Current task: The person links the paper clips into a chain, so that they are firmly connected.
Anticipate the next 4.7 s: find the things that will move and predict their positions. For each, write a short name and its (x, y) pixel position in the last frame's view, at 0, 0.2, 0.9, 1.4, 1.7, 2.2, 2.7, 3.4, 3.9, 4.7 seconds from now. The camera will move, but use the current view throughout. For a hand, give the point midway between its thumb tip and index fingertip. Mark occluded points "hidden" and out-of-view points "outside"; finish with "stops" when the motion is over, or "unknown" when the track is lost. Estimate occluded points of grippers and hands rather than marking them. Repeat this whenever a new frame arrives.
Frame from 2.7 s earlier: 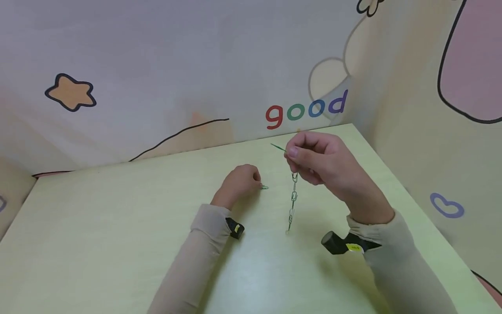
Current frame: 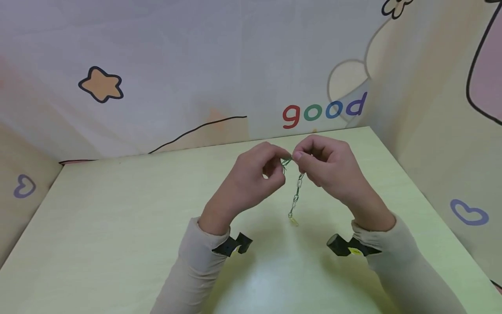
paper clip chain: (298, 187) (296, 185) (274, 189) (284, 190) (311, 173) (335, 153) (347, 140) (320, 163) (287, 190) (275, 193)
single green paper clip: (283, 166) (277, 163) (273, 161) (291, 147) (336, 121) (414, 93) (443, 87) (378, 102) (307, 136) (289, 154)
left hand: (284, 166) (275, 168) (276, 161) (288, 158) (305, 194) (291, 192) (273, 178) (254, 157) (264, 158) (281, 150)
right hand: (295, 158) (294, 158) (286, 162) (298, 156) (331, 134) (392, 111) (422, 101) (372, 113) (313, 143) (292, 158)

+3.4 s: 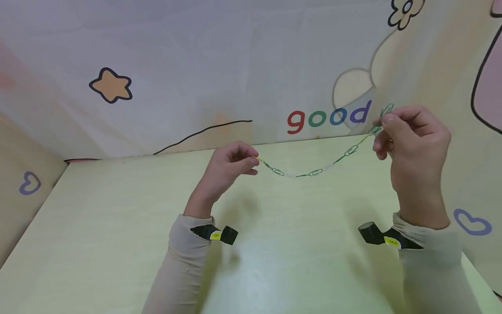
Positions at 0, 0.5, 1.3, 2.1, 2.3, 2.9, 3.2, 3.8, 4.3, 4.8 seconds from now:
paper clip chain: (325, 168) (293, 194) (281, 197) (288, 192) (282, 196) (285, 194) (294, 193) (291, 195) (286, 185) (269, 190)
single green paper clip: (387, 111) (318, 142) (296, 159) (300, 159) (297, 160) (301, 155) (302, 154) (297, 155) (285, 157) (259, 173)
left hand: (259, 161) (270, 162) (287, 154) (290, 154) (290, 154) (292, 159) (293, 162) (292, 162) (272, 155) (241, 177)
right hand: (378, 121) (319, 148) (298, 163) (302, 162) (300, 163) (303, 159) (304, 158) (299, 159) (304, 157) (287, 176)

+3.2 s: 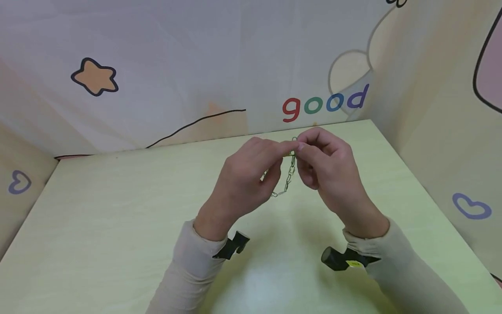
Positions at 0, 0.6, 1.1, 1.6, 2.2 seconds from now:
paper clip chain: (286, 185) (283, 187) (279, 177) (262, 183) (239, 201)
single green paper clip: (294, 144) (289, 145) (277, 148) (251, 165) (235, 185)
left hand: (285, 152) (284, 153) (263, 146) (232, 170) (220, 198)
right hand: (297, 148) (292, 150) (296, 147) (280, 167) (258, 189)

